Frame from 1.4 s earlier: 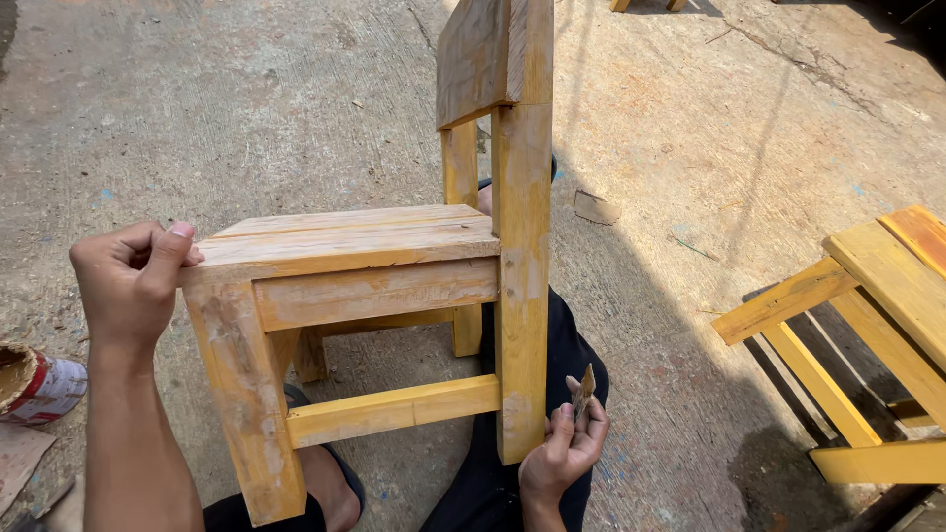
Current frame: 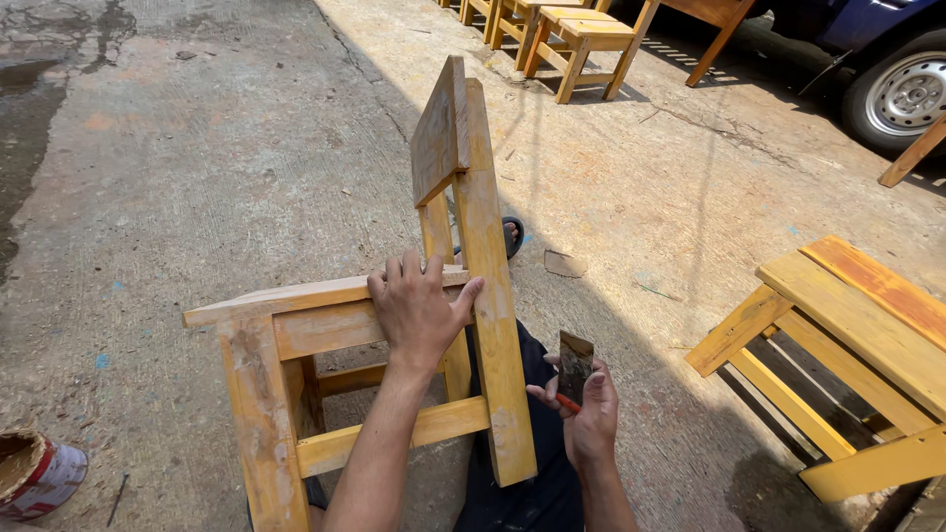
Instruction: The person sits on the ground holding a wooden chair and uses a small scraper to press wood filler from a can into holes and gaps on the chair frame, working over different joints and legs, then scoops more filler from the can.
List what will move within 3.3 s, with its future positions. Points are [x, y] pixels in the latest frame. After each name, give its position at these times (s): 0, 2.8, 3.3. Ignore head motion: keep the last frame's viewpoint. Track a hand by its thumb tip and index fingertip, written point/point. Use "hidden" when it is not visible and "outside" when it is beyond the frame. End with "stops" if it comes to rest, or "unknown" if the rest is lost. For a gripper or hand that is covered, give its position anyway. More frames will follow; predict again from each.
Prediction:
small yellow wooden chair: [362, 318] [363, 299] [310, 309]
small scraper with red handle: [573, 369] [91, 470] [110, 431]
left hand: [482, 283]/[437, 271] [444, 240]/[442, 223] outside
right hand: [600, 373]/[571, 357] [116, 473]/[90, 480] [113, 427]/[109, 430]

